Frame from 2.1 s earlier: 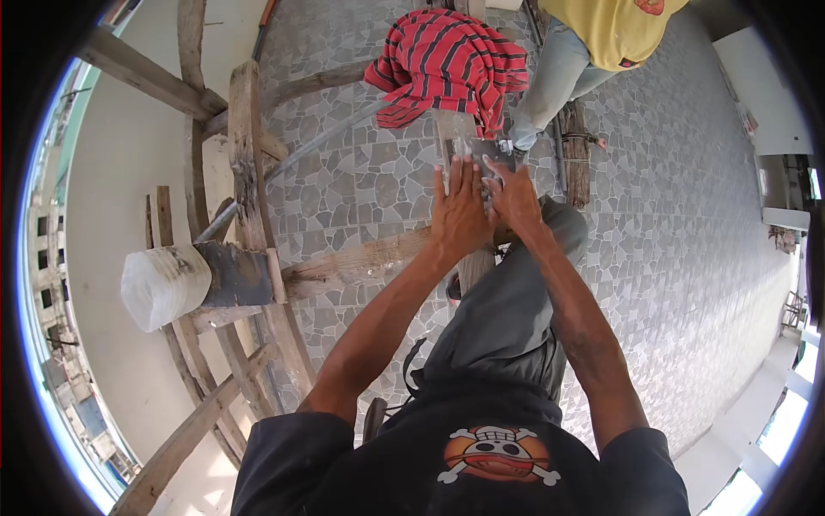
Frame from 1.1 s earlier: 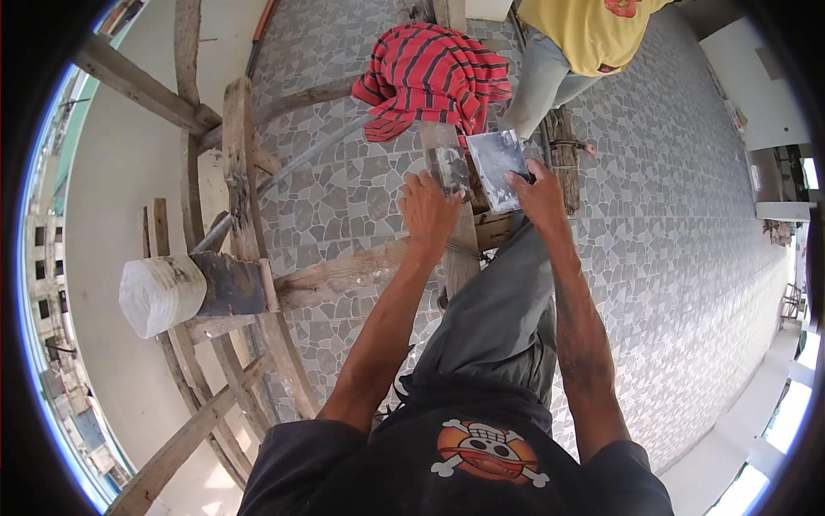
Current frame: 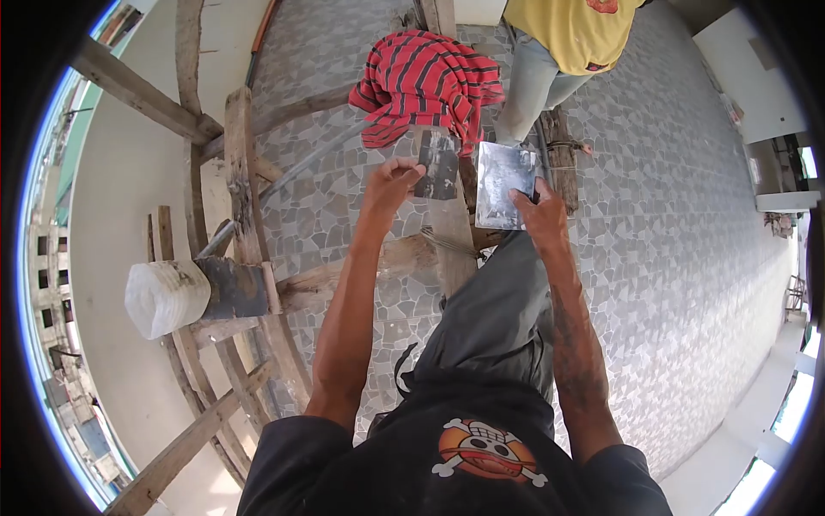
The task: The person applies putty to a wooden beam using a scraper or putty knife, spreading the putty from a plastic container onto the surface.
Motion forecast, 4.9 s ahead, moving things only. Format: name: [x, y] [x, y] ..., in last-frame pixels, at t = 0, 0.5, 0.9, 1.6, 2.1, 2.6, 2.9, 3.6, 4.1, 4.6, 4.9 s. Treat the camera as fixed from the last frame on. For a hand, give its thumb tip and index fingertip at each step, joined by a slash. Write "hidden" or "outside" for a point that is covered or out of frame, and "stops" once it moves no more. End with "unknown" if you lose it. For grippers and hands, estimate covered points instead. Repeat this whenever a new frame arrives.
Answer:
putty-stained metal scraper blade: [507, 187] [497, 186] [487, 198] [475, 189] [460, 197] [463, 201] [461, 193] [464, 198] [462, 174] [463, 187] [458, 170]
small dark sandpaper piece: [437, 165] [443, 185] [442, 180] stops
left hand: [426, 173]/[423, 173] [429, 180]/[419, 182] [457, 169]/[457, 180] [425, 199]/[443, 216] [428, 206]/[432, 198] [427, 213]/[429, 187] [431, 202]/[438, 176] [446, 216]/[446, 190] [450, 192]/[448, 172] [450, 209]/[443, 175] [445, 198]/[444, 169]
right hand: [514, 194]/[519, 192] [507, 190]/[507, 178] [498, 194]/[494, 178] [492, 202]/[487, 189] [497, 212]/[499, 184] [450, 199]/[460, 173] [451, 191]/[457, 165] [453, 196]/[460, 172] [454, 174]/[460, 152] [455, 186]/[460, 164] [449, 165]/[456, 143]

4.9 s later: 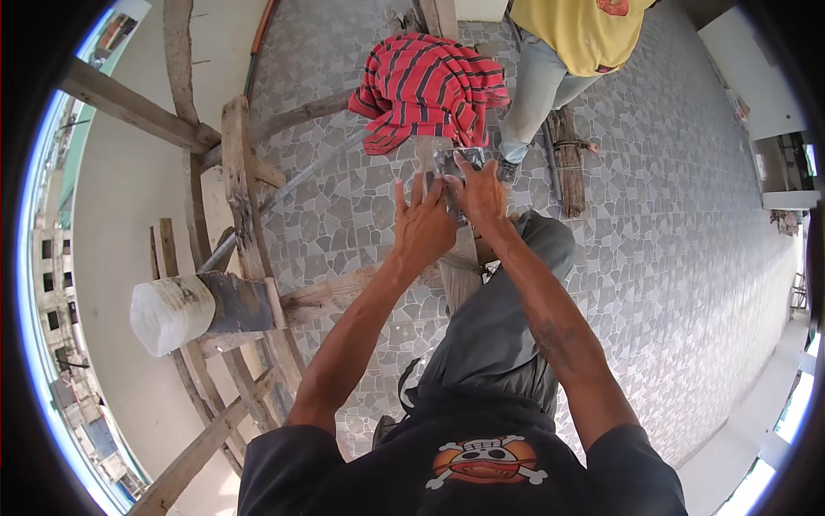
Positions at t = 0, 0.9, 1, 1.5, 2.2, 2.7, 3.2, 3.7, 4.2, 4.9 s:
putty-stained metal scraper blade: [462, 184] [465, 192] [462, 172] [466, 179] [469, 184] [466, 208] [479, 218] [474, 231] [478, 243] [482, 245]
left hand: [448, 215]/[446, 185] [461, 248]/[450, 213] [461, 230]/[448, 192] [460, 237]/[447, 201] [469, 239]/[455, 204] [458, 244]/[450, 211] [423, 228]/[436, 197] [441, 228]/[437, 223] [443, 241]/[434, 241] [462, 256]/[456, 247]
right hand: [452, 180]/[460, 156] [453, 190]/[460, 165] [449, 172]/[457, 149] [452, 176]/[461, 153] [457, 181]/[465, 158] [459, 208]/[463, 186] [468, 205]/[474, 190] [506, 219]/[506, 225] [500, 232]/[499, 226] [517, 227]/[504, 220]

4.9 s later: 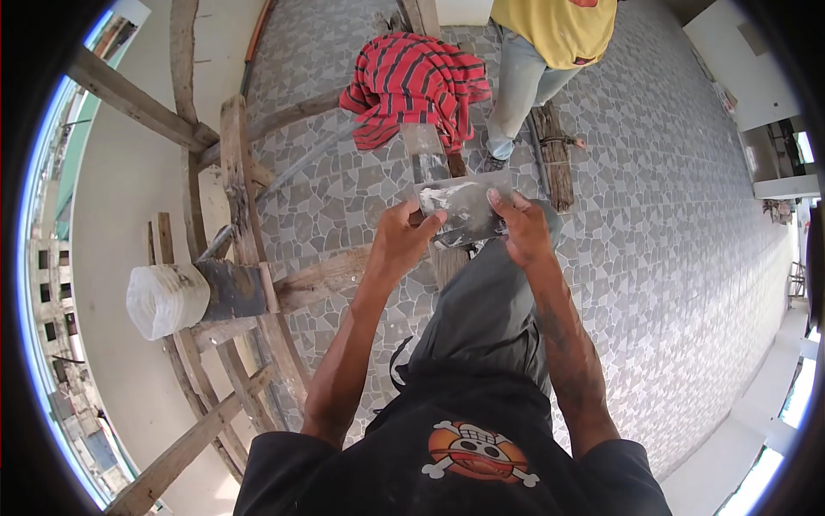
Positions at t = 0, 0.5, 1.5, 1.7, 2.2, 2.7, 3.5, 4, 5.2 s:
putty-stained metal scraper blade: [464, 210] [470, 200] [469, 227] [477, 219] [471, 234] [475, 230] [481, 225] [471, 241] [472, 234]
left hand: [445, 218]/[439, 212] [442, 210]/[449, 210] [448, 210]/[451, 199] [436, 208]/[441, 201] [449, 200]/[451, 206] [435, 230]/[437, 234] [430, 236]/[432, 240] [448, 200]/[449, 208] [446, 204]/[447, 215]
right hand: [496, 192]/[485, 189] [513, 195]/[488, 185] [483, 228]/[476, 216] [489, 223]/[482, 214] [488, 227]/[481, 226] [489, 223]/[480, 212] [495, 221]/[486, 212] [486, 234]/[478, 231] [486, 225]/[477, 218]

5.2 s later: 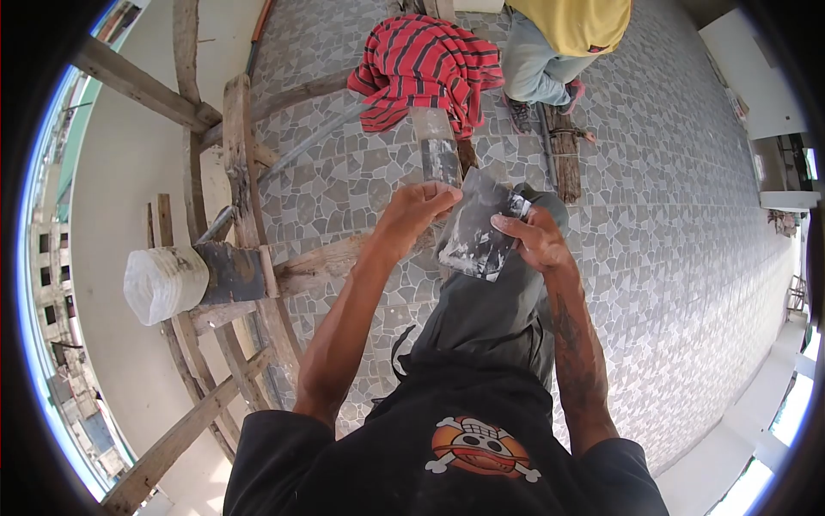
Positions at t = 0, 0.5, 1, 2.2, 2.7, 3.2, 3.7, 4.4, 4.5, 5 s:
putty-stained metal scraper blade: [482, 226] [467, 169] [459, 174] [453, 172] [461, 169] [460, 176] [459, 176] [453, 173] [458, 166] [451, 187]
left hand: [456, 192]/[457, 204] [408, 190]/[411, 190] [420, 158]/[413, 161] [422, 157]/[418, 159] [424, 175]/[417, 172] [426, 166]/[412, 158] [414, 159]/[419, 152] [419, 153]/[432, 141] stops
right hand: [497, 217]/[487, 209] [468, 173]/[456, 151] [463, 200]/[444, 178] [469, 193]/[440, 180] [465, 194]/[444, 173] [464, 205]/[441, 187] [469, 200]/[445, 180] [466, 191]/[442, 172] [463, 192]/[438, 173] [459, 209]/[434, 190]

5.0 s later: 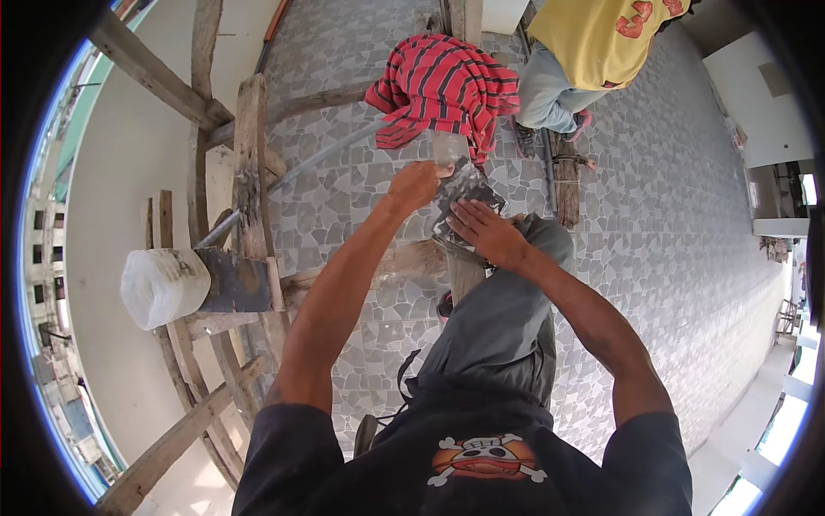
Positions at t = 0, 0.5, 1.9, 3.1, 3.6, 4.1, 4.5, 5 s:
putty-stained metal scraper blade: [468, 215] [473, 207] [486, 199] [483, 193] [484, 219] [484, 198] [482, 198] [481, 210]
left hand: [439, 177]/[450, 169] [440, 177]/[456, 165] [442, 206]/[440, 181] [443, 219]/[448, 192] stops
right hand: [474, 237]/[452, 217] [478, 226]/[462, 205] [482, 199]/[486, 167] [469, 187]/[483, 165] [471, 210]/[482, 186] [473, 191]/[483, 171] [471, 193]/[480, 171] [469, 205]/[477, 181]

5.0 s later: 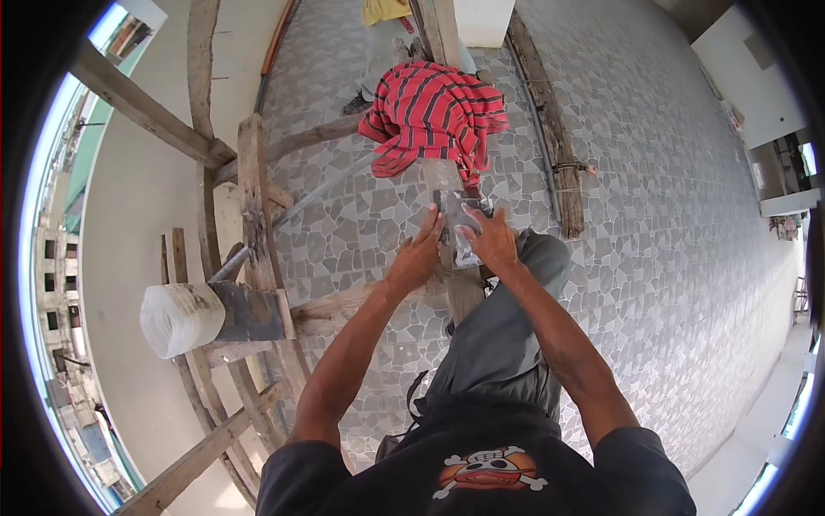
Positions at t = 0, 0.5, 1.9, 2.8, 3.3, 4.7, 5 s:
putty-stained metal scraper blade: [473, 232] [463, 218] [467, 218] [471, 234] [500, 289] [590, 309] [593, 314]
left hand: [436, 245]/[441, 216] [433, 240]/[417, 212] [453, 244]/[442, 213] [445, 234]/[433, 211] [439, 259]/[438, 251] [572, 311]/[568, 276] [574, 312]/[572, 280]
right hand: [460, 229]/[466, 204] [450, 214]/[456, 191] [452, 214]/[455, 194] [475, 226]/[478, 208] [503, 281]/[508, 253] [590, 329]/[584, 324] [599, 330]/[584, 331]

